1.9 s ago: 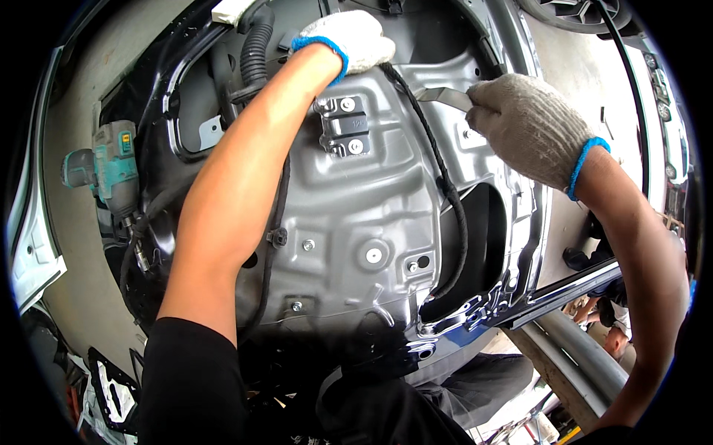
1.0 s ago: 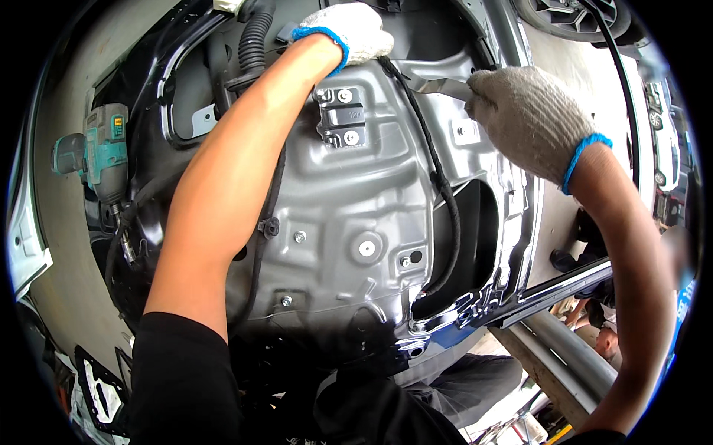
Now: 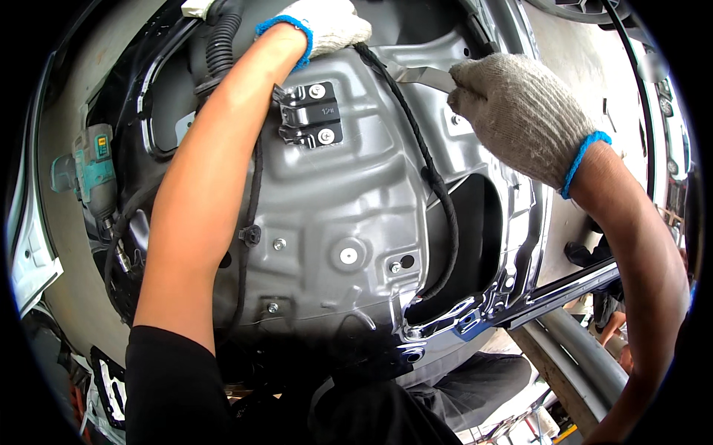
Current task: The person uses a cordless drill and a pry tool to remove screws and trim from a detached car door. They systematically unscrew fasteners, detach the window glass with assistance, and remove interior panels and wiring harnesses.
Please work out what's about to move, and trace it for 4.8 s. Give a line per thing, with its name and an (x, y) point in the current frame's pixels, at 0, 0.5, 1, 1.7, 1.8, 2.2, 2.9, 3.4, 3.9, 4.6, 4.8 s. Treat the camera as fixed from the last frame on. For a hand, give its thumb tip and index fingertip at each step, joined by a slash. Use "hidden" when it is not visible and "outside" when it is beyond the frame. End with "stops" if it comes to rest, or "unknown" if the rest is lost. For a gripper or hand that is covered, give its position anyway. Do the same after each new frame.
metal pry tool: (440, 79) (433, 83) (439, 78) (436, 70) (437, 66) (431, 66) (444, 76) (424, 74) (420, 87) (420, 114) (429, 104)
black wiring harness: (401, 102) (397, 99) (403, 89) (404, 93) (403, 92) (396, 88) (402, 90) (395, 94) (396, 104) (393, 103) (399, 97)
left hand: (364, 34)/(339, 47) (378, 27)/(347, 41) (384, 28)/(353, 36) (386, 26)/(355, 38) (385, 26)/(353, 38) (392, 24)/(352, 36) (383, 25)/(352, 33) (363, 28)/(339, 31) (350, 34)/(329, 39) (378, 35)/(358, 43) (385, 23)/(366, 31)
right hand: (460, 97)/(471, 101) (451, 100)/(461, 105) (453, 88)/(481, 86) (450, 83)/(475, 66) (441, 79)/(473, 70) (426, 69)/(467, 76) (436, 75)/(482, 96) (423, 75)/(458, 91) (449, 102)/(461, 105) (437, 147)/(440, 175) (443, 129)/(448, 156)

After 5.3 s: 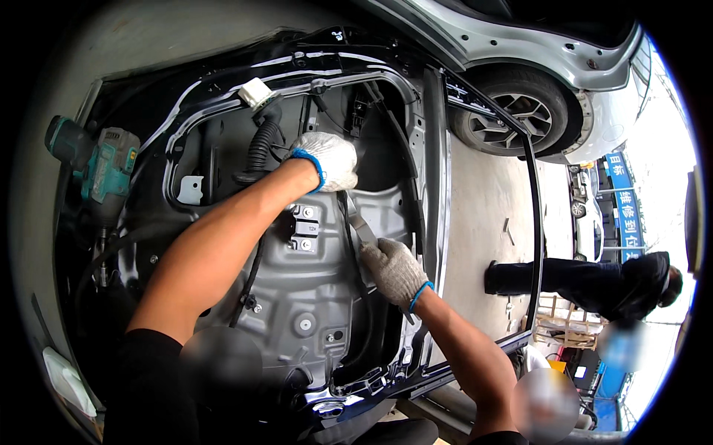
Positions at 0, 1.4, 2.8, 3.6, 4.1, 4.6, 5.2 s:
metal pry tool: (367, 235) (369, 225) (367, 216) (377, 206) (392, 295) (375, 308) (356, 295)
black wiring harness: (348, 228) (347, 228) (351, 216) (369, 211) (360, 220) (357, 241) (345, 228)
left hand: (351, 179)/(332, 172) (351, 184)/(327, 182) (360, 179)/(337, 175) (379, 164)/(364, 164) (372, 173)/(355, 167) (378, 194)/(374, 188) (360, 190)/(360, 184)
right hand: (364, 250)/(368, 263) (373, 233)/(377, 247) (376, 231)/(387, 225) (378, 207)/(379, 222) (389, 307)/(400, 308) (375, 323)/(377, 320) (356, 307)/(356, 307)

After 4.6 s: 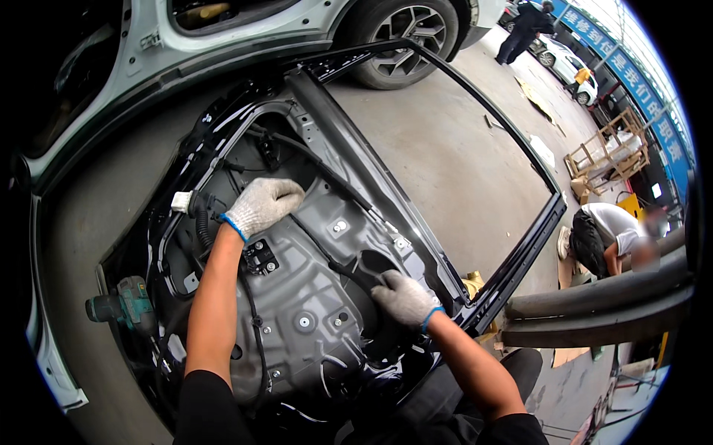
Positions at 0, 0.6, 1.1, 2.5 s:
metal pry tool: (371, 279) (352, 279) (377, 269) (383, 254)
left hand: (296, 199)/(297, 196) (282, 206)/(285, 201) (320, 253)/(317, 236) (375, 283)/(374, 283)
right hand: (375, 291)/(384, 287) (358, 288)/(362, 288) (366, 285)/(361, 286) (401, 267)/(402, 252)

